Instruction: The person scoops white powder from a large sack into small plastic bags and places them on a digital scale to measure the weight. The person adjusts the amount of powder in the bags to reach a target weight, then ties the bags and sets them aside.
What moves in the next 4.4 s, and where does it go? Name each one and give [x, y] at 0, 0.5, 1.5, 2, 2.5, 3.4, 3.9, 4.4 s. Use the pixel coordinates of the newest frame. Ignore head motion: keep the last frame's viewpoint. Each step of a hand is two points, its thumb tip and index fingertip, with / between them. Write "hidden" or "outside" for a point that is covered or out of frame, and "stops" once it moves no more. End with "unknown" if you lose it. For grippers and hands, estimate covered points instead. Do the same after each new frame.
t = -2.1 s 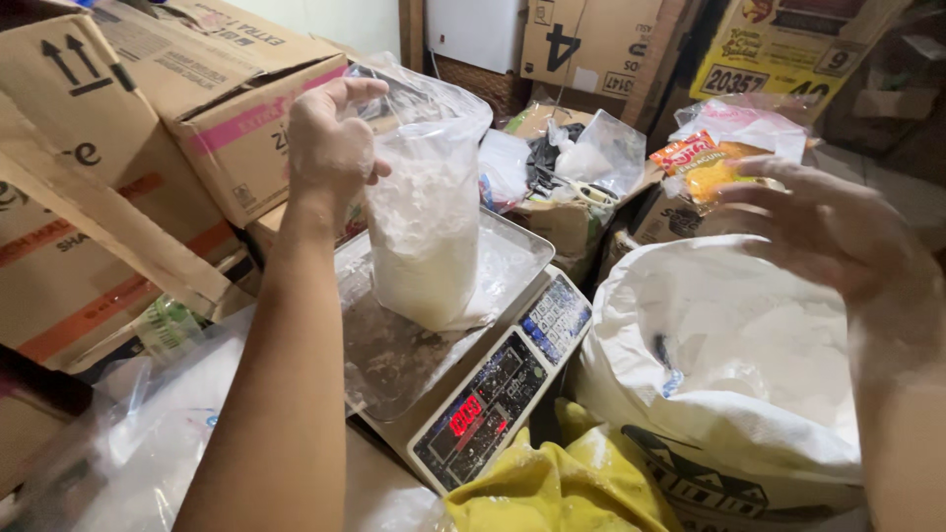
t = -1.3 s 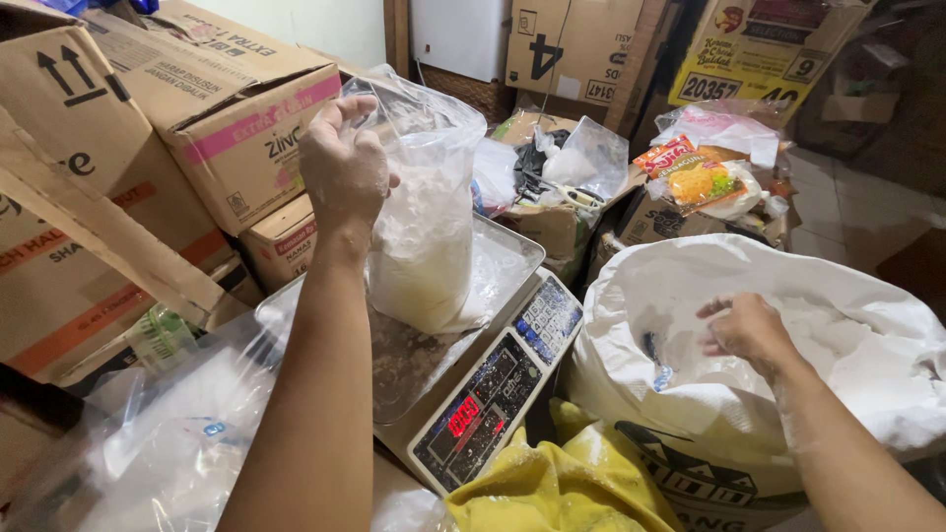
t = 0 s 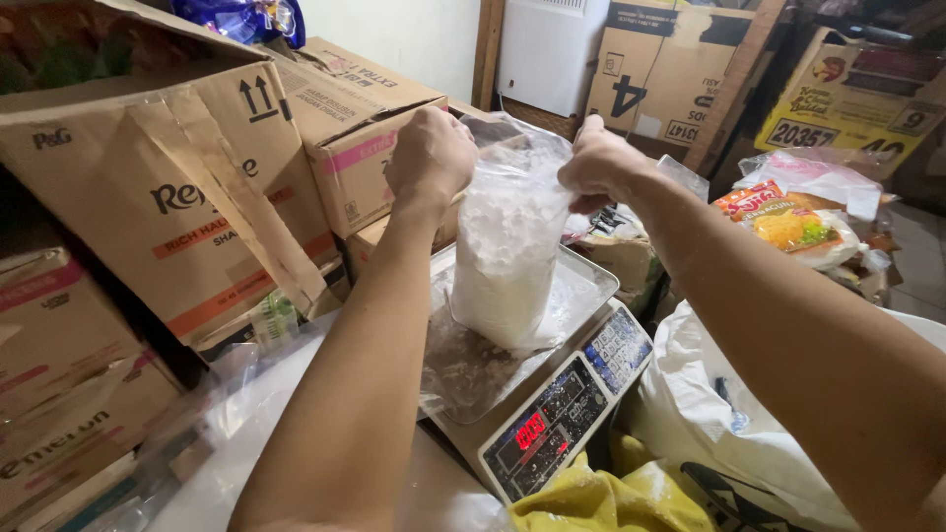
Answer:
clear plastic bag of white powder: [507, 254] [495, 257] [492, 253] [498, 288] [500, 299] [508, 296] [498, 289] [514, 285]
left hand: [456, 123]/[457, 139] [429, 85]/[440, 106] [434, 83]/[445, 100] [535, 132]/[539, 141] [543, 248]/[509, 198] [588, 148]/[568, 156] [547, 241]/[527, 209] [533, 188]/[530, 164]
right hand: [566, 179]/[585, 148] [591, 133]/[579, 135] [555, 206]/[591, 127] [493, 207]/[491, 184] [486, 143]/[487, 146] [503, 228]/[503, 227] [509, 169]/[499, 166] [531, 143]/[509, 165]

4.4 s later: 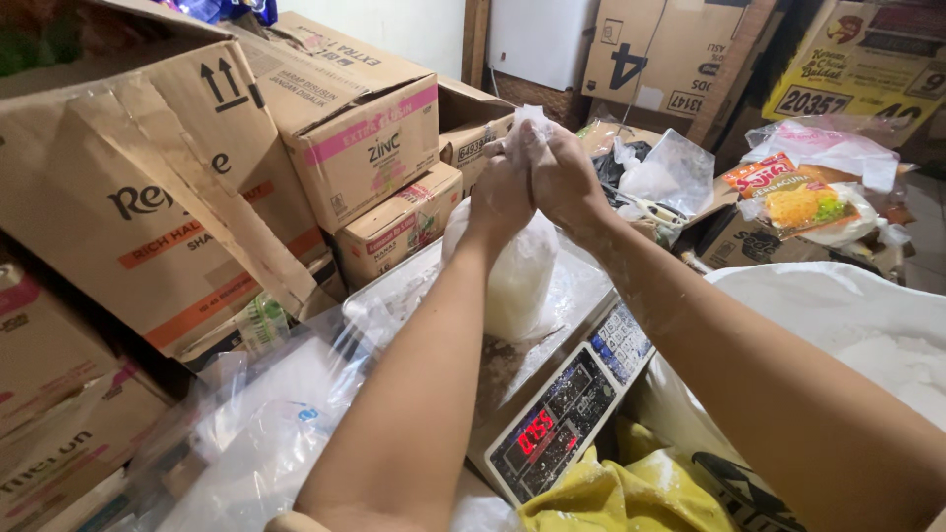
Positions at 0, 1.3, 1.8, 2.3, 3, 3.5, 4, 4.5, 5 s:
clear plastic bag of white powder: [514, 273] [492, 282] [513, 283] [519, 282] [474, 244] [512, 264] [514, 264] [504, 268] [545, 308]
left hand: [532, 168]/[529, 141] [530, 228]/[476, 137] [523, 202]/[523, 185] [526, 171]/[512, 177] [536, 212]/[521, 224] [538, 213]/[527, 227] [526, 188]/[533, 210] [522, 241]/[523, 237] [581, 204]/[588, 198]
right hand: [530, 120]/[506, 145] [509, 180]/[490, 203] [511, 150]/[488, 174] [527, 132]/[512, 157] [530, 238]/[508, 264] [575, 137]/[574, 140] [563, 181]/[517, 131] [551, 222]/[553, 217] [598, 206]/[575, 221]

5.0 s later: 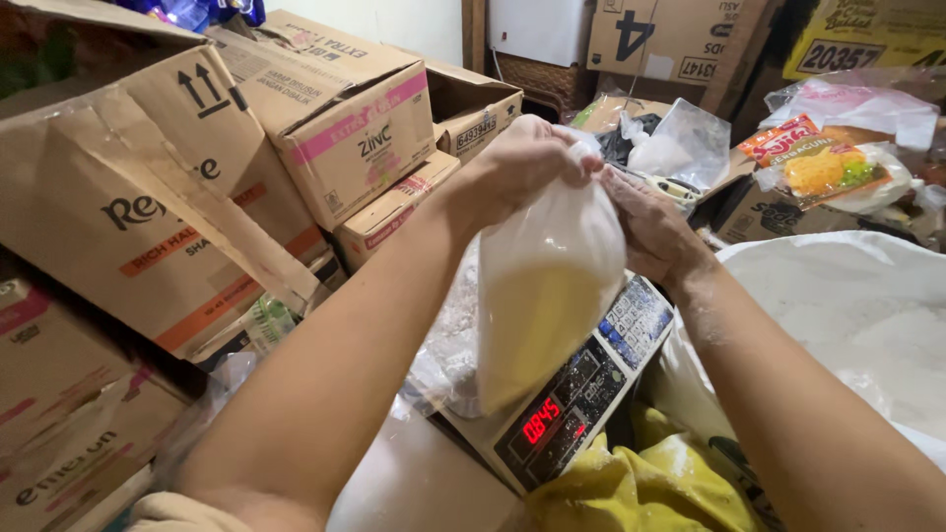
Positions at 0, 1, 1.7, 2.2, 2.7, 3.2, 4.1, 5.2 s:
clear plastic bag of white powder: [547, 288] [651, 211] [518, 261] [513, 284] [508, 277] [516, 292] [495, 292] [510, 283]
left hand: [578, 178]/[585, 171] [554, 95]/[561, 92] [520, 153]/[533, 148] [525, 194]/[524, 183] [511, 168]/[514, 166] [517, 193]/[514, 185] [495, 187]/[473, 175] [499, 195]/[495, 184]
right hand: [597, 179]/[574, 197] [529, 161]/[516, 152] [537, 165]/[539, 187] [543, 170]/[526, 193] [533, 156]/[524, 184] [536, 167]/[526, 190] [503, 194]/[503, 184] [519, 193]/[543, 154]

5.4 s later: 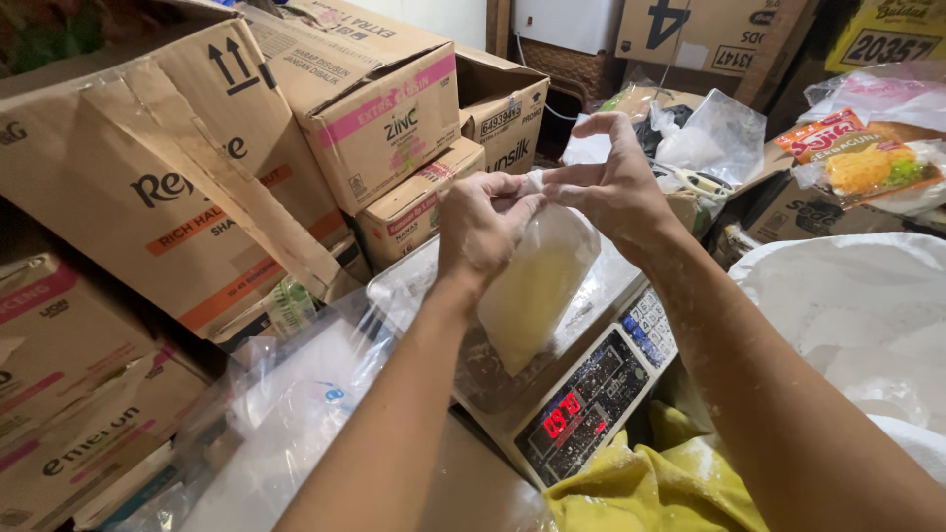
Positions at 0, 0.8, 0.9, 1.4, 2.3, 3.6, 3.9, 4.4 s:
clear plastic bag of white powder: [535, 281] [517, 280] [520, 286] [518, 282] [521, 278] [511, 282] [508, 284] [567, 293]
left hand: [539, 198]/[531, 189] [514, 161]/[510, 168] [521, 158]/[516, 165] [519, 185]/[528, 170] [524, 166]/[531, 186] [433, 149]/[447, 134] [431, 229]/[451, 234] [483, 247]/[501, 279]
right hand: [555, 187]/[580, 133] [520, 189]/[529, 186] [521, 186]/[534, 189] [518, 161]/[519, 185] [540, 159]/[551, 168] [490, 217]/[555, 190] [480, 190]/[518, 204] [574, 184]/[610, 212]

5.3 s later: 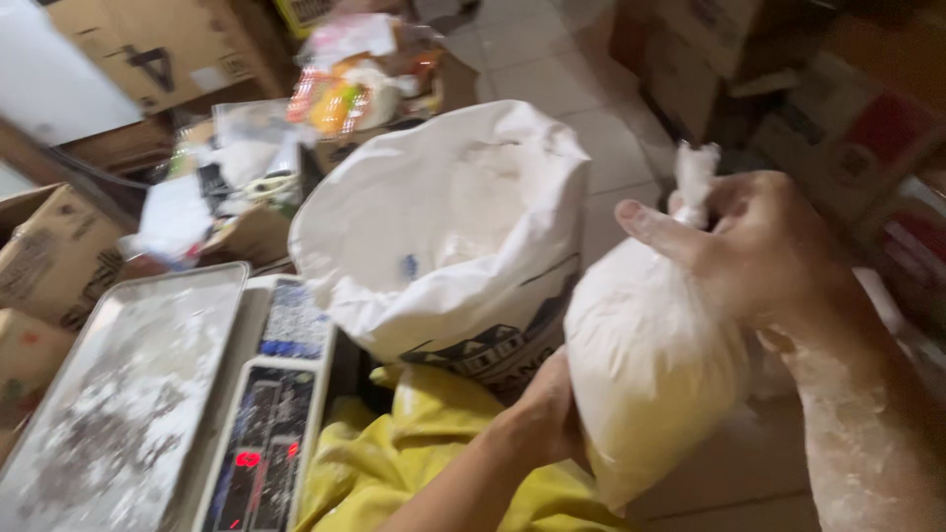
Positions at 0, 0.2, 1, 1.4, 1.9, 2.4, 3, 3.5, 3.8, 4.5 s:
clear plastic bag of white powder: [655, 362] [750, 361] [790, 261] [755, 288] [755, 288] [755, 288] hidden hidden hidden hidden
left hand: [593, 329]/[644, 345] [671, 325]/[706, 354] [819, 231]/[818, 261] [723, 262]/[739, 286] [578, 225]/[606, 237] [378, 262]/[403, 258] [136, 524]/[147, 508] outside outside outside/[71, 484]
right hand: [639, 221]/[671, 260] [782, 234]/[809, 267] [810, 233]/[801, 236] [767, 253]/[761, 251] [639, 217]/[639, 204] [398, 247]/[393, 243] [154, 507]/[138, 507] outside outside outside/[73, 517]

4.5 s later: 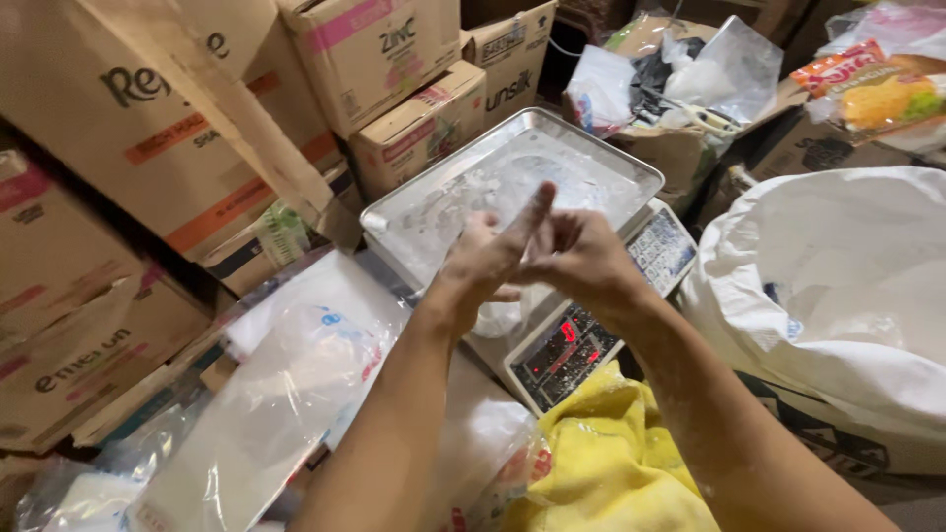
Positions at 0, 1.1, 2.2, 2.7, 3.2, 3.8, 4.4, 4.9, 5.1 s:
empty clear plastic bag: [506, 303] [659, 161] [658, 248] [651, 279] [652, 245] [746, 245] [772, 257] [812, 277] [818, 273]
left hand: [534, 201]/[509, 226] [540, 15]/[566, 6] [662, 205]/[649, 224] [667, 234]/[657, 240] [602, 210]/[604, 225] [639, 175]/[647, 194] [673, 245]/[710, 246] [746, 274]/[757, 238] [773, 261]/[758, 227]
right hand: [512, 268]/[534, 258] [557, 303]/[507, 367] [627, 229]/[626, 250] [637, 263]/[651, 268] [682, 264]/[681, 255] [826, 223]/[823, 218] [778, 314]/[777, 258] [845, 350]/[849, 297] [857, 346]/[867, 265]

